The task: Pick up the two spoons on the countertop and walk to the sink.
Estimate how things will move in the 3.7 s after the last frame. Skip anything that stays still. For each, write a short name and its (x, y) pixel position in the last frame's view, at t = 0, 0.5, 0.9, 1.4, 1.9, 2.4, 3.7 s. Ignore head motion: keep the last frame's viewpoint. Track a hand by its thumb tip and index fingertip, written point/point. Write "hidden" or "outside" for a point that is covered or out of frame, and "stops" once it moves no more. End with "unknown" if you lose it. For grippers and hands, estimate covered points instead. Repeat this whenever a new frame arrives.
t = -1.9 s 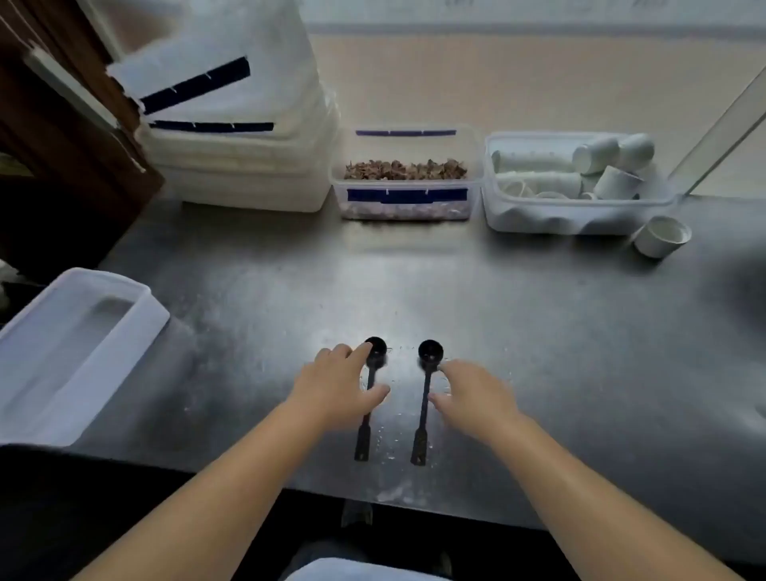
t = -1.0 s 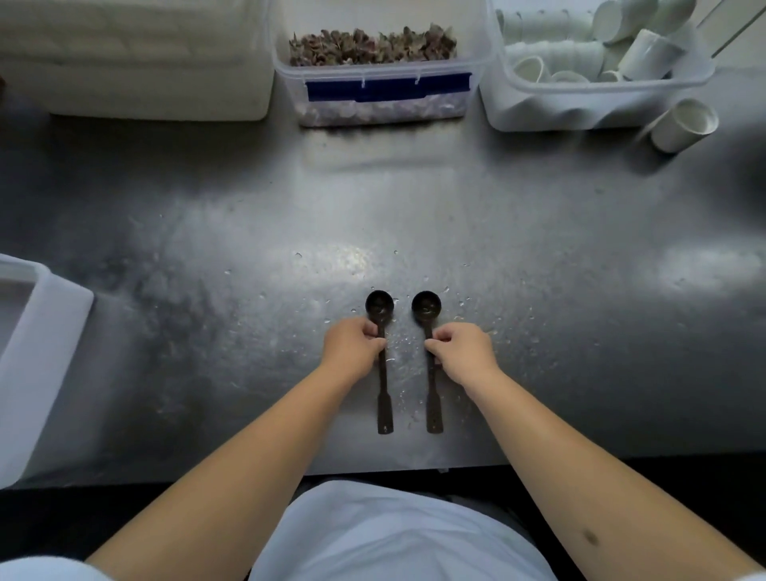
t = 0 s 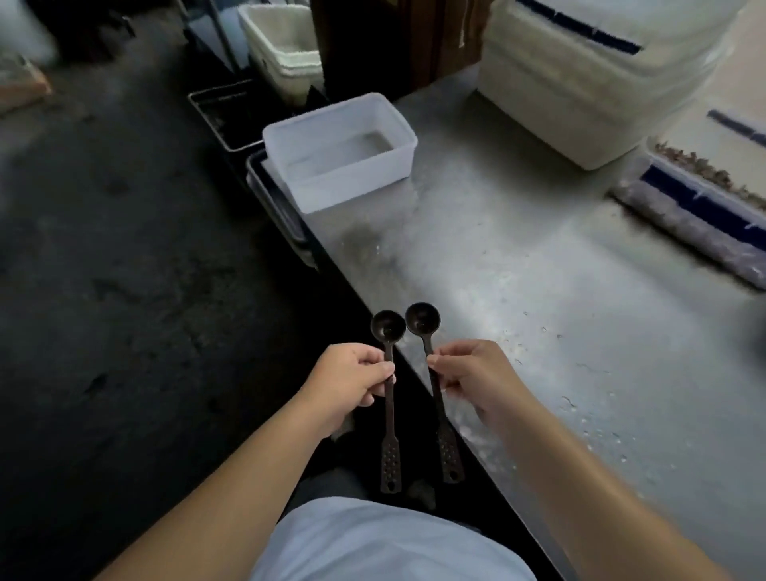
dark long-handled measuring spoon: (389, 399) (121, 469) outside outside outside outside outside
dark long-handled measuring spoon: (436, 391) (160, 428) outside outside outside outside outside
left hand: (391, 368)/(395, 375) (108, 438)/(108, 439) outside outside outside outside outside
right hand: (425, 362)/(429, 367) (154, 407)/(146, 415) outside outside outside outside outside

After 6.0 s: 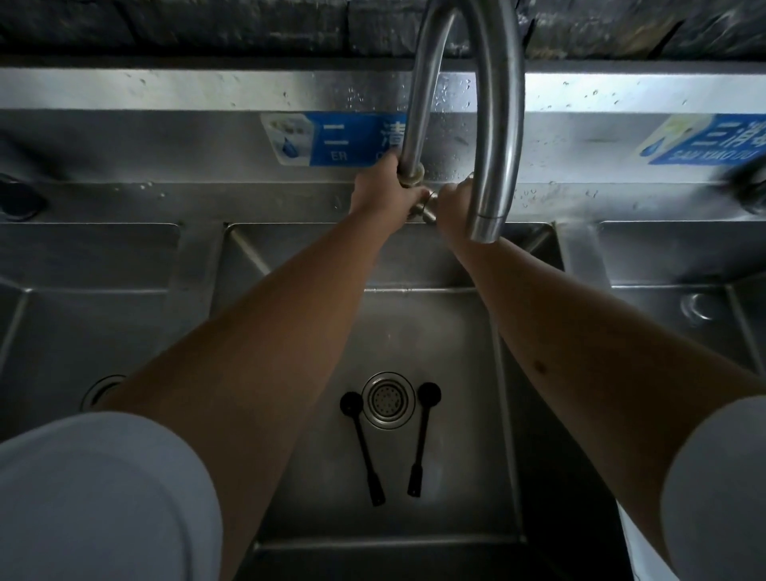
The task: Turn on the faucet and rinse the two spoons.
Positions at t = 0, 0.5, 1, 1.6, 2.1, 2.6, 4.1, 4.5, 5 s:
dark long-handled measuring spoon: (423, 438) (423, 438) (423, 438) (423, 439) (430, 449) (434, 471) (463, 309) (443, 417) (463, 483)
left hand: (420, 186)/(414, 170) (417, 240)/(395, 216) (432, 427)/(424, 415) (417, 482)/(421, 469) (427, 447)/(431, 451) (431, 414)/(438, 411) (459, 358)/(467, 382) (442, 431)/(445, 457) (448, 388)/(449, 389)
right hand: (451, 188)/(444, 195) (428, 251)/(427, 272) (426, 423)/(419, 435) (416, 457)/(418, 461) (429, 464)/(424, 472) (431, 459)/(422, 467) (468, 267)/(460, 281) (439, 383)/(428, 397) (441, 437)/(422, 444)

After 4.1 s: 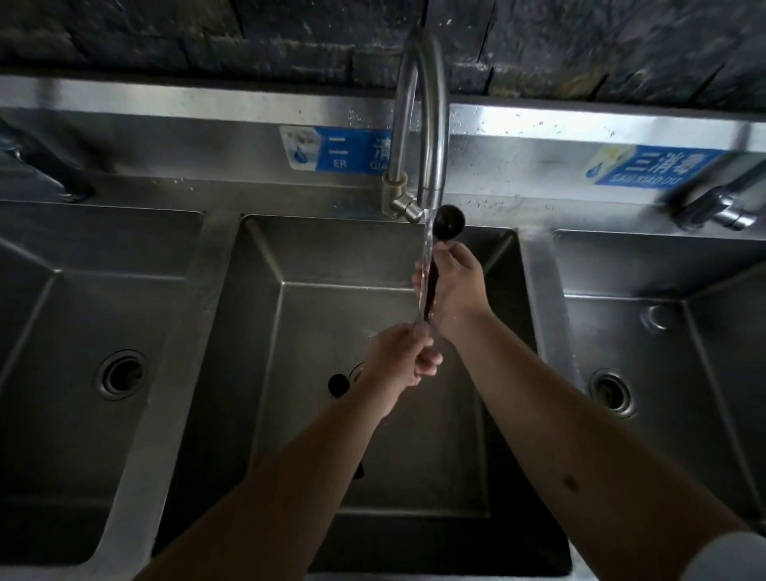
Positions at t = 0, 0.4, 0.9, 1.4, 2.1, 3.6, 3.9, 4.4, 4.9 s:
dark long-handled measuring spoon: (432, 285) (413, 378) (427, 432) (427, 424) (415, 356) (420, 416) (415, 403) (419, 299) (421, 451)
left hand: (426, 324)/(433, 345) (411, 388)/(413, 412) (418, 353)/(420, 355) (410, 357)/(416, 355) (418, 340)/(430, 348) (427, 365)/(428, 370) (421, 373)/(426, 378) (423, 300)/(427, 286) (419, 439)/(425, 447)
right hand: (435, 248)/(427, 257) (410, 347)/(400, 356) (409, 388)/(393, 394) (413, 400)/(401, 406) (414, 355)/(399, 349) (415, 420)/(412, 408) (403, 401)/(403, 400) (415, 318)/(406, 315) (417, 452)/(408, 448)

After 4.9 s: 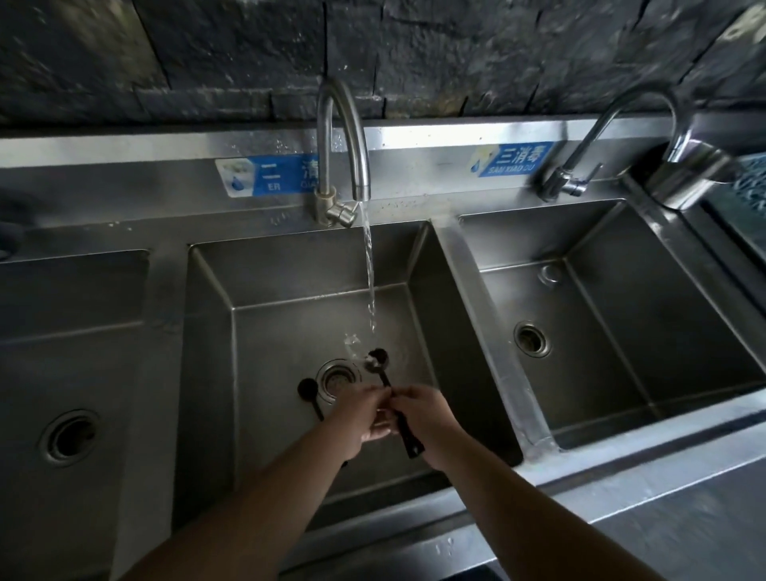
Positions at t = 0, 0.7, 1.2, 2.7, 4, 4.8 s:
dark long-handled measuring spoon: (322, 419) (322, 419) (322, 419) (322, 419) (363, 411) (388, 410)
dark long-handled measuring spoon: (394, 403) (495, 358) (546, 372) (534, 381) stops
left hand: (391, 393)/(396, 397) (499, 343)/(504, 340) (551, 369)/(557, 367) (412, 346)/(398, 342) (339, 375)/(343, 376) (369, 376)/(374, 379)
right hand: (391, 403)/(383, 403) (501, 358)/(493, 356) (555, 371)/(559, 372) (411, 352)/(401, 333) (349, 401)/(350, 408) (372, 392)/(369, 402)

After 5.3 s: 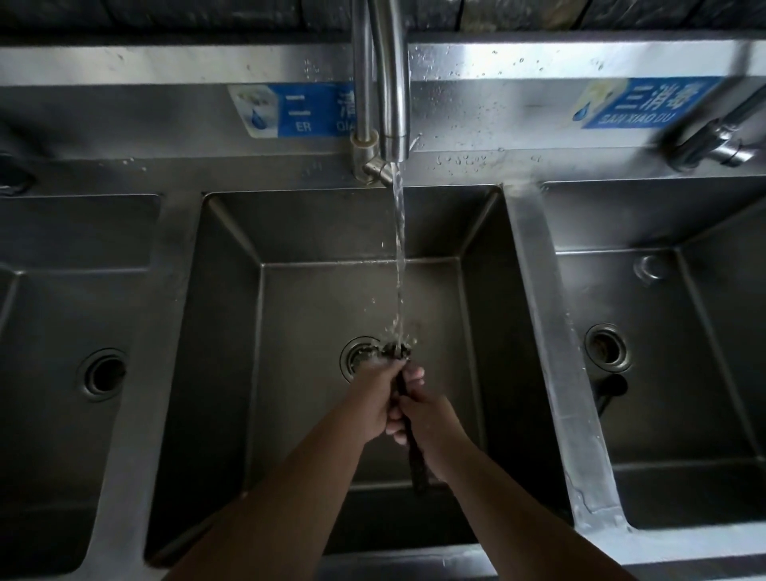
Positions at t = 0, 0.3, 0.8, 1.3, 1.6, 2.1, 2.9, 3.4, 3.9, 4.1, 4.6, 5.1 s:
dark long-handled measuring spoon: (408, 416) (402, 374) (401, 265) (408, 350) (414, 412) (400, 343) (396, 339) (420, 407) (455, 404) (469, 400) (639, 371) (606, 391)
left hand: (404, 366)/(416, 376) (399, 346)/(416, 347) (402, 234)/(417, 226) (411, 322)/(414, 329) (405, 351)/(407, 342) (401, 317)/(409, 327) (404, 295)/(409, 305) (418, 359)/(427, 367) (445, 372)/(461, 369) (472, 368)/(474, 370) (621, 357)/(620, 350) (604, 386)/(598, 381)
right hand: (398, 398)/(384, 403) (394, 357)/(380, 357) (395, 248)/(376, 246) (397, 342)/(386, 351) (408, 398)/(390, 406) (397, 332)/(378, 330) (391, 332)/(376, 331) (411, 389)/(401, 387) (442, 397)/(439, 383) (469, 392)/(455, 380) (630, 375)/(632, 368) (602, 391)/(606, 393)

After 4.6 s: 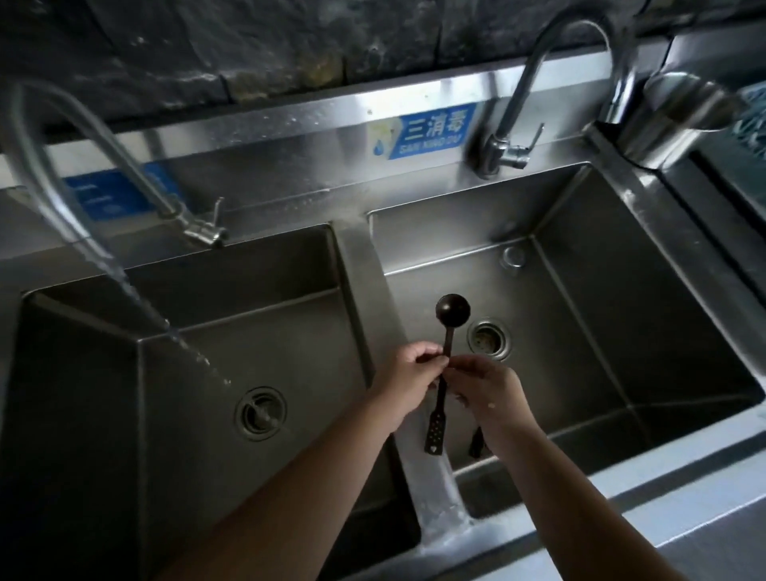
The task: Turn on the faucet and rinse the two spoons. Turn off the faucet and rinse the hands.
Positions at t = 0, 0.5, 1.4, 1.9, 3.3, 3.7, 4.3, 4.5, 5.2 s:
dark long-handled measuring spoon: (444, 374) (474, 386) (462, 386) stops
steel faucet lever handle: (213, 232) (213, 232) (213, 232) (213, 232) (196, 228) (170, 226) (186, 228) (187, 229) (143, 255)
left hand: (440, 362)/(442, 354) (475, 380)/(472, 376) (481, 352)/(467, 347) (322, 346)/(288, 326) (162, 226)/(170, 200) (174, 260)/(180, 201) (192, 253)/(177, 194) (202, 256)/(178, 194) (197, 397)/(165, 330)
right hand: (445, 378)/(439, 372) (474, 385)/(474, 386) (488, 366)/(479, 369) (327, 375)/(330, 331) (212, 229)/(228, 217) (197, 206)/(181, 199) (194, 231)/(213, 201) (200, 239)/(215, 209) (206, 415)/(211, 331)

